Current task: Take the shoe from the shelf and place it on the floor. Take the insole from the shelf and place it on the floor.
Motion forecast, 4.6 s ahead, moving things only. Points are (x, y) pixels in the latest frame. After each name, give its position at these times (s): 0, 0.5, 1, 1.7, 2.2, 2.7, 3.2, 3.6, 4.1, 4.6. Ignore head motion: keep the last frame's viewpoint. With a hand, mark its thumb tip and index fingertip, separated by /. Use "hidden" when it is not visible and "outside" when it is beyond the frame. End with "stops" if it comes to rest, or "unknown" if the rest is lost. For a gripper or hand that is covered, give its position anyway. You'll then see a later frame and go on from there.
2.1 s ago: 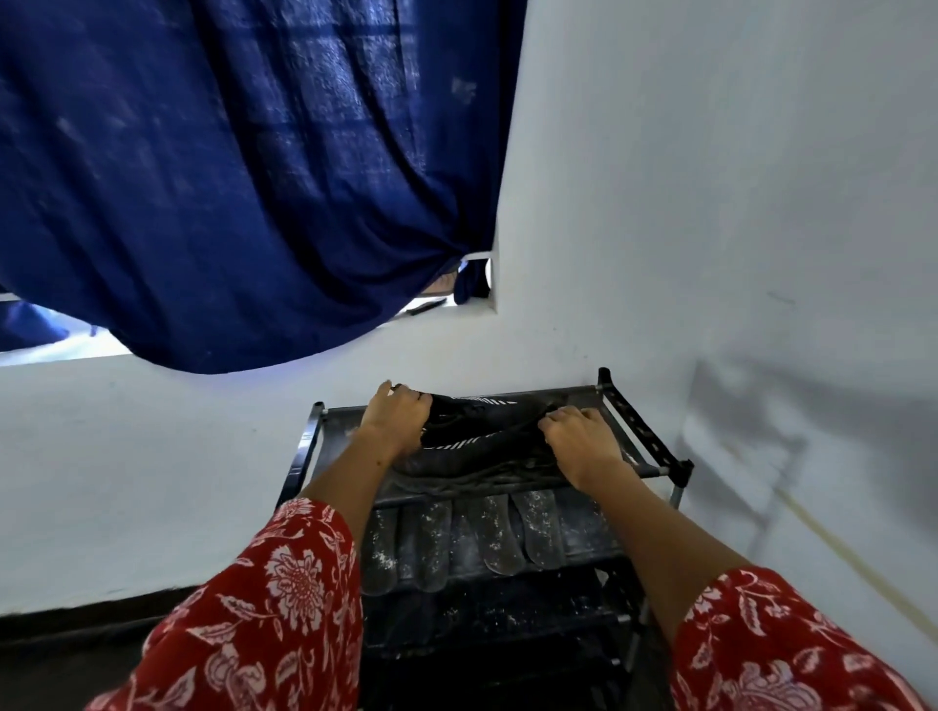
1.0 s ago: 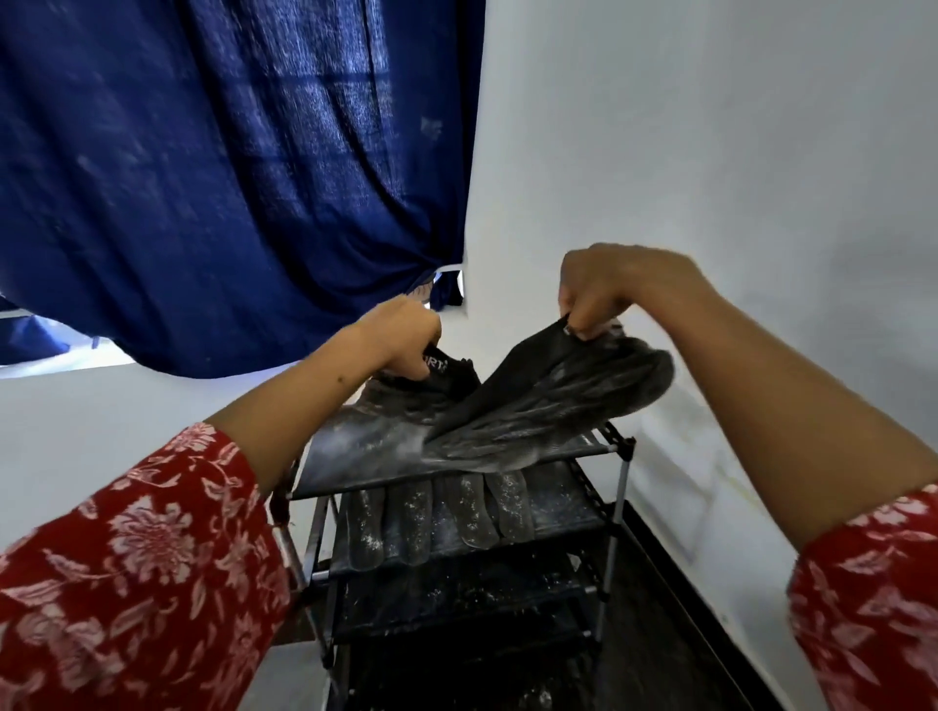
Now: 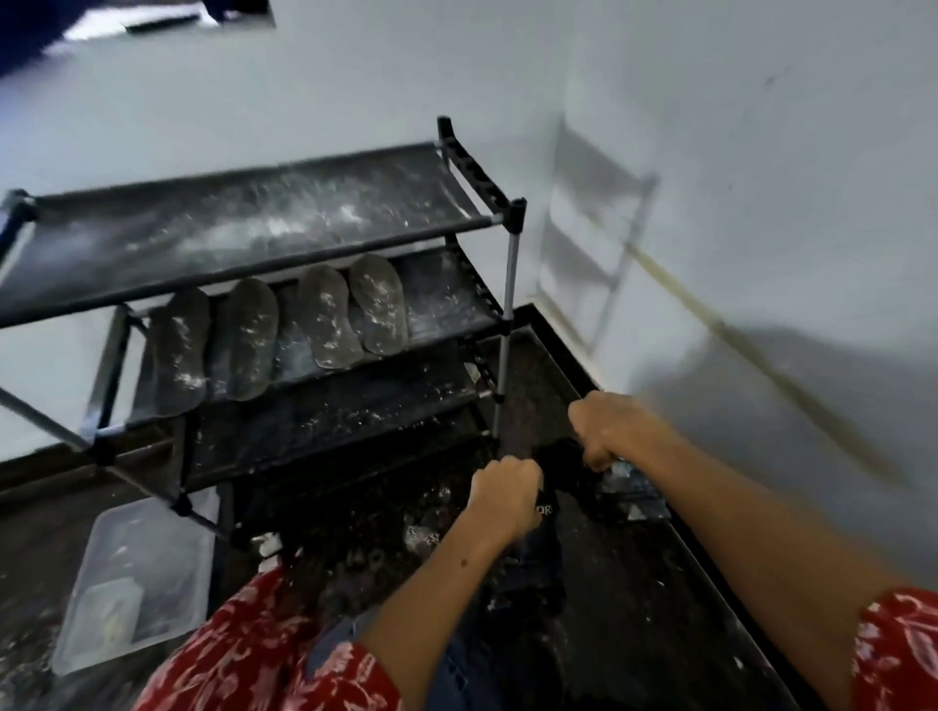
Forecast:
black sneaker with white stripes: (531, 545) (527, 505) (540, 522) (535, 512) hidden hidden hidden hidden hidden (523, 520)
black sneaker with white stripes: (604, 481) (593, 497) (596, 512) (586, 501) hidden hidden hidden hidden hidden (580, 502)
long dark insole: (180, 352) (180, 352) (180, 352) (180, 352) (180, 352) (180, 352) (161, 361) (156, 366) (143, 458) (216, 598)
long dark insole: (251, 339) (251, 339) (251, 339) (251, 339) (251, 339) (251, 339) (240, 344) (238, 349) (247, 425) (297, 565)
left hand: (528, 504)/(534, 478) (556, 519)/(560, 518) (588, 570)/(591, 568) (563, 537)/(568, 540) (250, 413)/(259, 405) (139, 386)/(142, 391) (176, 377)/(151, 379) (171, 388)/(164, 384) (178, 486)/(176, 471) (245, 629)/(244, 613)
right hand: (604, 452)/(599, 438) (610, 511)/(603, 505) (620, 557)/(614, 561) (592, 527)/(596, 520) (349, 380)/(343, 394) (275, 356)/(278, 355) (264, 357)/(276, 354) (270, 357)/(275, 353) (288, 444)/(294, 436) (350, 583)/(344, 575)

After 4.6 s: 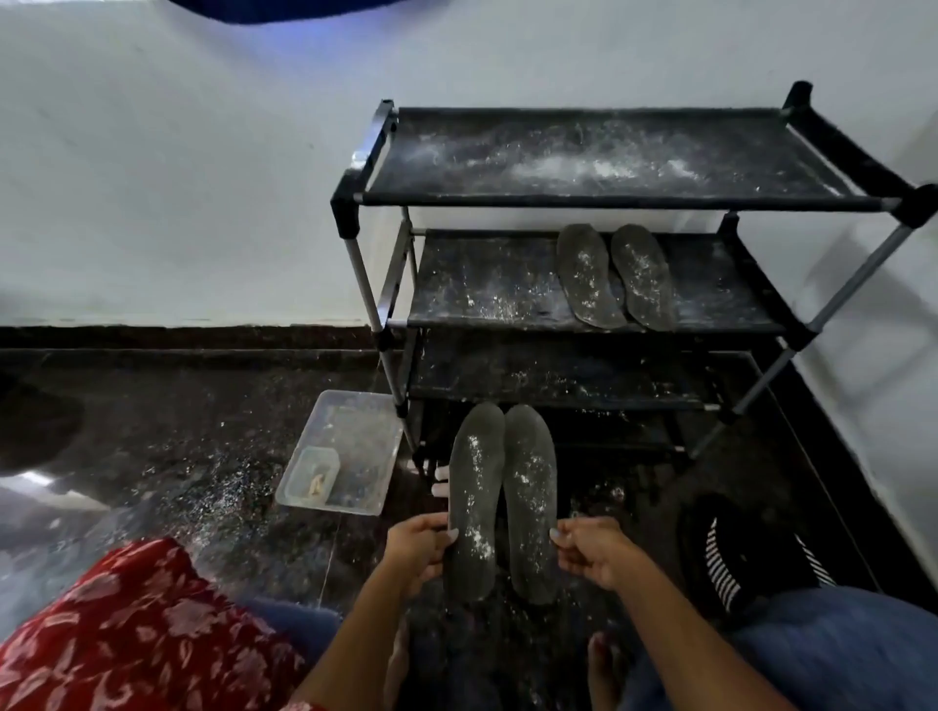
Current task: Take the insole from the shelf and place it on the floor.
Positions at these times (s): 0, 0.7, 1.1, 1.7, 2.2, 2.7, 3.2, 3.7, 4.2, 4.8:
long dark insole: (475, 501) (461, 547) (465, 554) (458, 557) (473, 537) stops
long dark insole: (529, 503) (507, 571) (503, 561) (501, 560) (516, 535) stops
grey dusty insole: (589, 276) (589, 276) (589, 276) (589, 276) (589, 276) (589, 276) (589, 276) (587, 282) (578, 286) (550, 349)
grey dusty insole: (645, 277) (645, 277) (645, 277) (645, 277) (645, 277) (645, 277) (645, 277) (642, 280) (664, 276) (634, 324)
left hand: (453, 539)/(455, 525) (448, 596)/(447, 586) (445, 608)/(445, 599) (443, 616)/(438, 613) (429, 603)/(424, 602) (526, 401)/(526, 396) (573, 290)/(578, 296) (584, 303)/(572, 298) (573, 305)/(571, 299) (540, 394)/(542, 377)
right hand: (552, 542)/(551, 532) (526, 625)/(526, 614) (519, 616)/(517, 607) (522, 616)/(522, 613) (557, 584)/(556, 597) (746, 344)/(737, 364) (695, 308)/(692, 303) (661, 303)/(666, 306) (684, 310)/(691, 301) (653, 386)/(646, 372)

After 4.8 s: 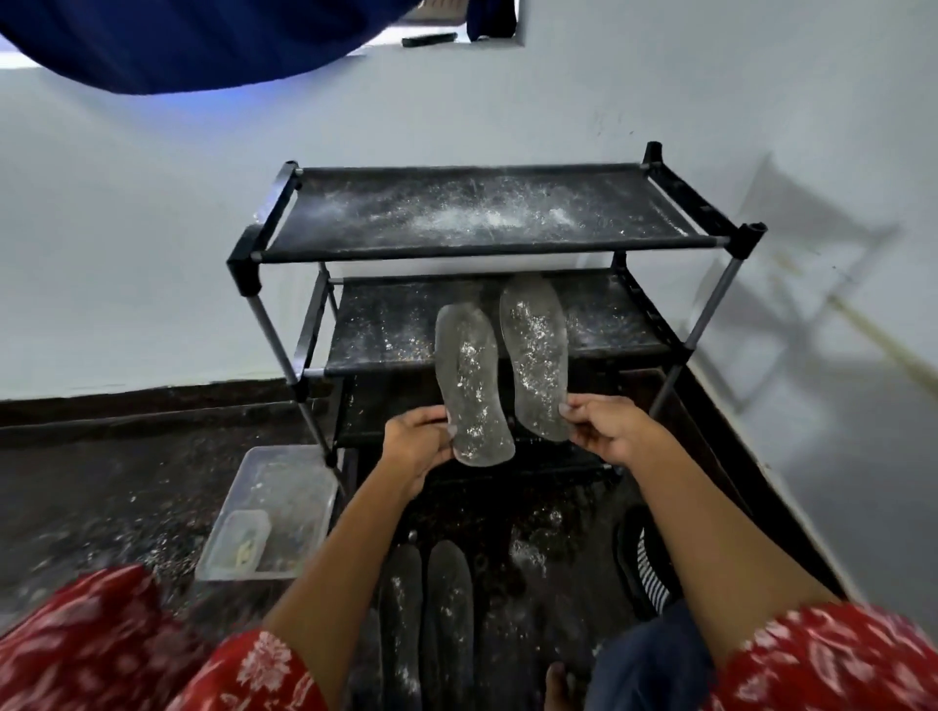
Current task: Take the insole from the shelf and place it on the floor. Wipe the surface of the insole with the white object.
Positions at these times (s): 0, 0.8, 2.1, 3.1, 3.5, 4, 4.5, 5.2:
grey dusty insole: (472, 384) (485, 612) (499, 618) stops
grey dusty insole: (536, 356) (541, 594) (552, 610) (551, 589) (550, 581) stops
small white wad: (245, 553) (245, 553) (245, 553) (245, 553) (245, 553) (240, 566) (248, 550) (384, 519)
left hand: (455, 431)/(455, 414) (468, 658)/(467, 645) (477, 649)/(478, 651) (184, 490)/(185, 511) (180, 497)/(195, 529) (211, 503)/(249, 515) (186, 484)/(230, 524) (352, 462)/(357, 496)
right hand: (557, 412)/(552, 400) (578, 616)/(577, 618) (581, 642)/(576, 641) (278, 517)/(269, 520) (225, 543)/(224, 547) (225, 509)/(217, 545) (241, 530)/(233, 537) (379, 517)/(374, 505)

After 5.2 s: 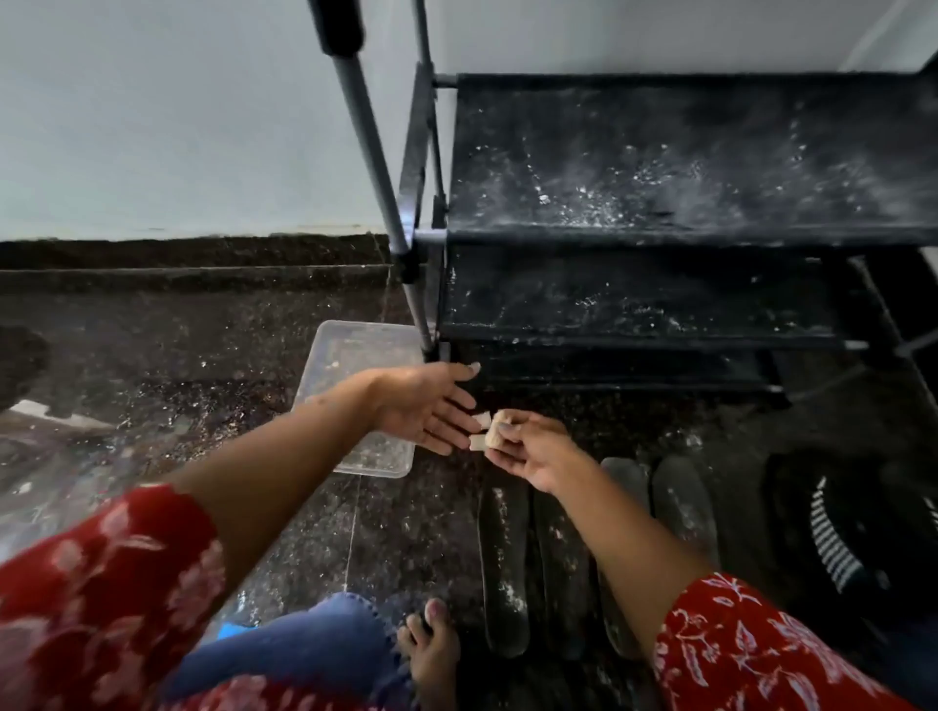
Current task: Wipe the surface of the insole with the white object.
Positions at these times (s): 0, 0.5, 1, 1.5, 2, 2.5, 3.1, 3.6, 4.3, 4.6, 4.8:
long dark insole: (504, 560) (504, 560) (512, 552) (556, 551) (708, 547) (691, 478) (670, 439) (638, 489) (657, 529) (647, 539) (644, 537)
small white wad: (498, 431) (529, 544) (519, 570) (565, 546) (697, 483) (694, 431) (686, 292) (663, 235) (624, 216) (649, 194) (620, 217)
left hand: (475, 368)/(476, 410) (479, 509)/(484, 536) (489, 520)/(490, 557) (508, 532)/(513, 539) (630, 462)/(621, 494) (568, 312)/(637, 337) (553, 337)/(607, 320) (566, 309)/(639, 313) (551, 277)/(738, 350) (546, 287)/(749, 364) (539, 290)/(738, 377)
right hand: (498, 433)/(495, 421) (529, 545)/(525, 540) (515, 571)/(514, 568) (573, 547)/(567, 538) (720, 515)/(713, 500) (721, 470)/(700, 437) (719, 305)/(700, 250) (711, 230)/(703, 212) (668, 237)/(646, 208) (719, 195)/(688, 153) (698, 206)/(674, 174)

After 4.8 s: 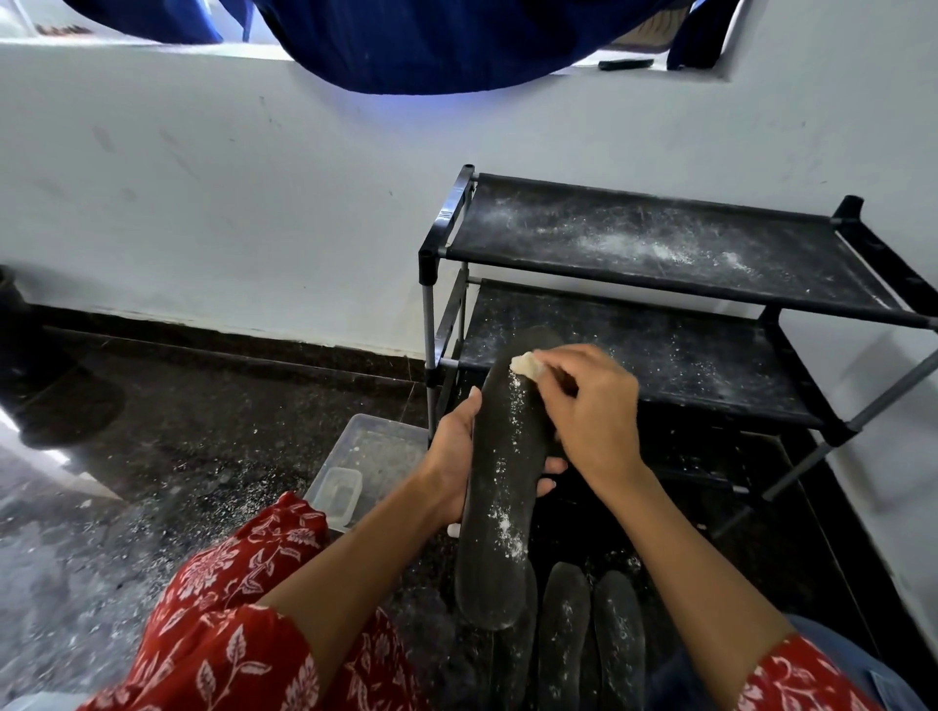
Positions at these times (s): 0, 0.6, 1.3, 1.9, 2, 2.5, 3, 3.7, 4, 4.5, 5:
long dark insole: (506, 478) (501, 487) (493, 490) (495, 481) (493, 481) (492, 484) (490, 485) (489, 479) (489, 479) (488, 473) (484, 474)
small white wad: (526, 365) (522, 382) (496, 401) (545, 358) (520, 379) (522, 366) (515, 393) (489, 404) (497, 393) (497, 389) (476, 409)
left hand: (485, 386)/(557, 431) (488, 395)/(556, 444) (482, 397)/(547, 442) (475, 394)/(552, 431) (478, 392)/(547, 434) (477, 395)/(549, 441) (477, 396)/(543, 440) (469, 395)/(530, 428) (472, 394)/(531, 430) (469, 391)/(530, 427) (462, 391)/(522, 420)
right hand: (542, 364)/(536, 352) (538, 378)/(524, 367) (512, 401)/(496, 394) (560, 366)/(549, 355) (533, 387)/(519, 378) (535, 375)/(526, 362) (529, 397)/(514, 388) (499, 409)/(492, 402) (513, 407)/(497, 396) (512, 394)/(502, 384) (494, 413)/(478, 401)

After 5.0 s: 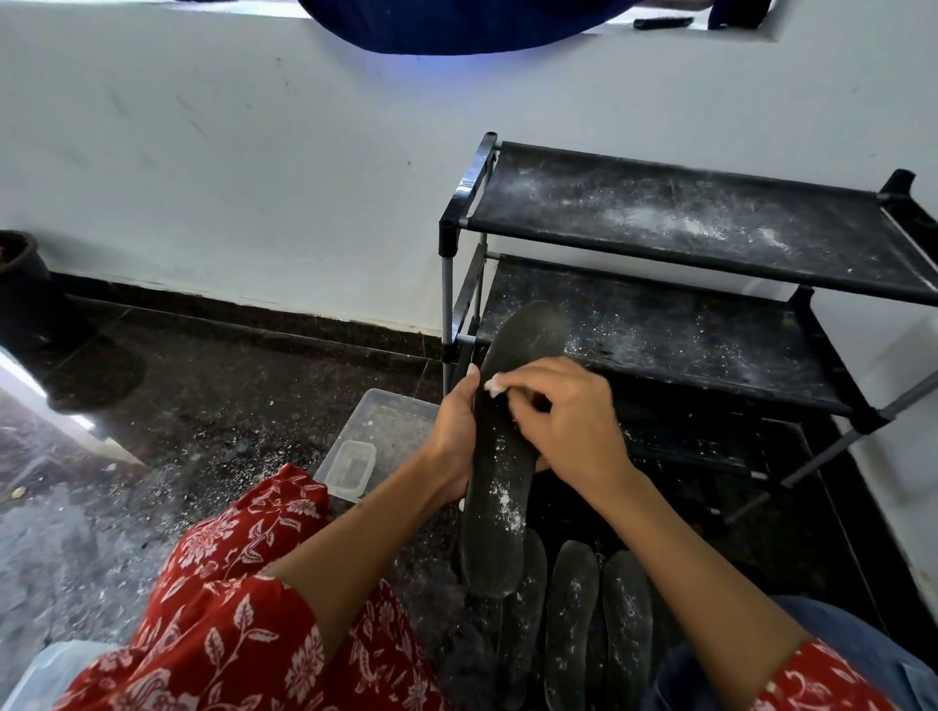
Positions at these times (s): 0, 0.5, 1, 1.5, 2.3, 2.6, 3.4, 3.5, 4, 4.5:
small white wad: (495, 384) (520, 370) (489, 410) (510, 382) (519, 371) (536, 343) (547, 353) (522, 370) (492, 397) (509, 367)
left hand: (482, 366)/(542, 397) (480, 362)/(544, 398) (477, 365)/(530, 407) (490, 370)/(553, 414) (483, 371)/(549, 419) (478, 370)/(551, 419) (489, 372)/(557, 427) (484, 371)/(552, 424) (479, 365)/(539, 406) (474, 360)/(535, 398)
right hand: (514, 389)/(498, 377) (537, 381)/(521, 371) (507, 416)/(491, 406) (532, 384)/(516, 375) (531, 392)/(518, 381) (556, 352)/(543, 338) (560, 367)/(548, 356) (543, 376)/(529, 366) (512, 404)/(496, 393) (523, 383)/(511, 370)

